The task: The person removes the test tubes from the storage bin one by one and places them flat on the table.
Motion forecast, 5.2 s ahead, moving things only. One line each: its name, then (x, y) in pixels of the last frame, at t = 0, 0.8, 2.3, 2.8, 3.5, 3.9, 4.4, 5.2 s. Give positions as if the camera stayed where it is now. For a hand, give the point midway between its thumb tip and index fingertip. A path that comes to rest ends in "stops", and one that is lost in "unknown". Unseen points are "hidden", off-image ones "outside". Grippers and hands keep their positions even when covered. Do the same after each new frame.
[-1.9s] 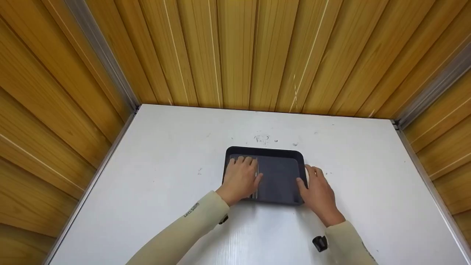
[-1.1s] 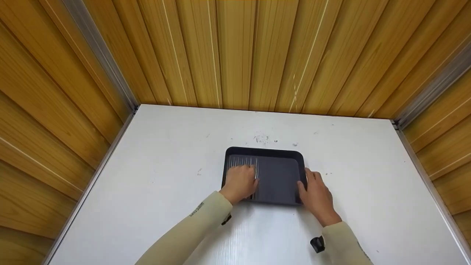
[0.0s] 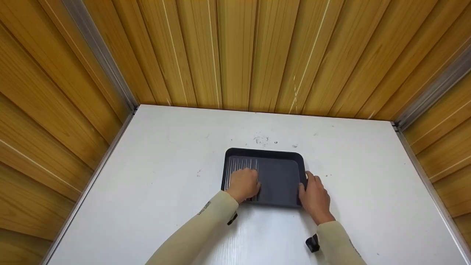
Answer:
clear test tube: (257, 180) (258, 180) (257, 177) (250, 175) (236, 172) (229, 170) (221, 170) (220, 170)
left hand: (260, 184) (261, 184) (257, 184) (252, 182) (239, 178) (231, 175) (224, 174) (221, 175)

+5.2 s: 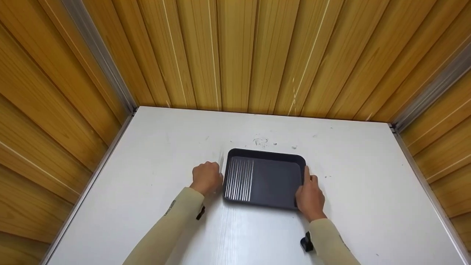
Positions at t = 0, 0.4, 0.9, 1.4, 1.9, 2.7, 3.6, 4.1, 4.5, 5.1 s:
left hand: (220, 177) (221, 177) (223, 177) (223, 177) (223, 174) (233, 176) (243, 180) (249, 183) (251, 183) (254, 185)

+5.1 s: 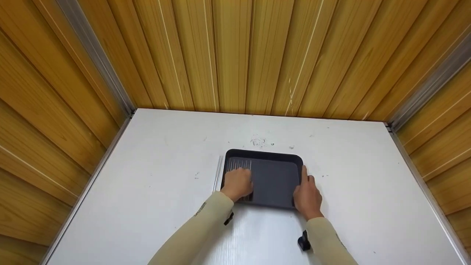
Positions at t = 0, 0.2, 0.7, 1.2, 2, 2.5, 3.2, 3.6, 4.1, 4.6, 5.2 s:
clear test tube: (250, 180) (250, 180) (252, 180) (255, 180) (255, 180) (251, 178) (245, 176) (240, 174) (234, 172) (228, 172) (214, 172)
left hand: (252, 184) (253, 185) (254, 185) (256, 186) (256, 187) (252, 185) (246, 182) (243, 181) (237, 179) (230, 178) (216, 178)

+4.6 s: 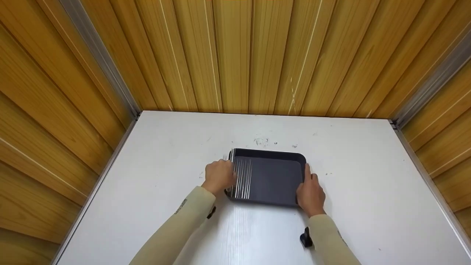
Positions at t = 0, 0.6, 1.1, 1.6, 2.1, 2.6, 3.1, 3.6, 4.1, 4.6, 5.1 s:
clear test tube: (231, 171) (217, 171) (216, 171) (216, 171) (218, 172) stops
left hand: (233, 176) (220, 176) (219, 176) (219, 176) (220, 176) (221, 178) (221, 177) (223, 175) (228, 175) (231, 176) (237, 179)

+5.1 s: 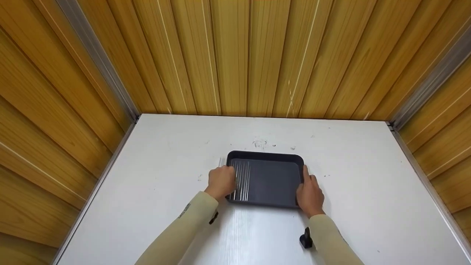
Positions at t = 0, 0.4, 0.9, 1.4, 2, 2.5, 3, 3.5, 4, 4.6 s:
clear test tube: (248, 181) (248, 181) (248, 181) (248, 181) (248, 181) (248, 181) (251, 181) (251, 181) (247, 180) (239, 177)
left hand: (236, 182) (241, 183) (247, 186) (249, 187) (251, 188) (253, 189) (254, 190) (252, 189) (249, 188) (243, 185)

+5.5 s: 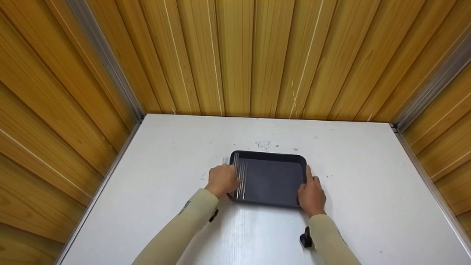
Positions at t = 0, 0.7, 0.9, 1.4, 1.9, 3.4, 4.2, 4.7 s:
clear test tube: (235, 174) (230, 174) (228, 174) (223, 174) (219, 174) stops
left hand: (238, 182) (233, 180) (231, 180) (227, 182) (223, 182) (221, 181) (221, 179) (225, 179)

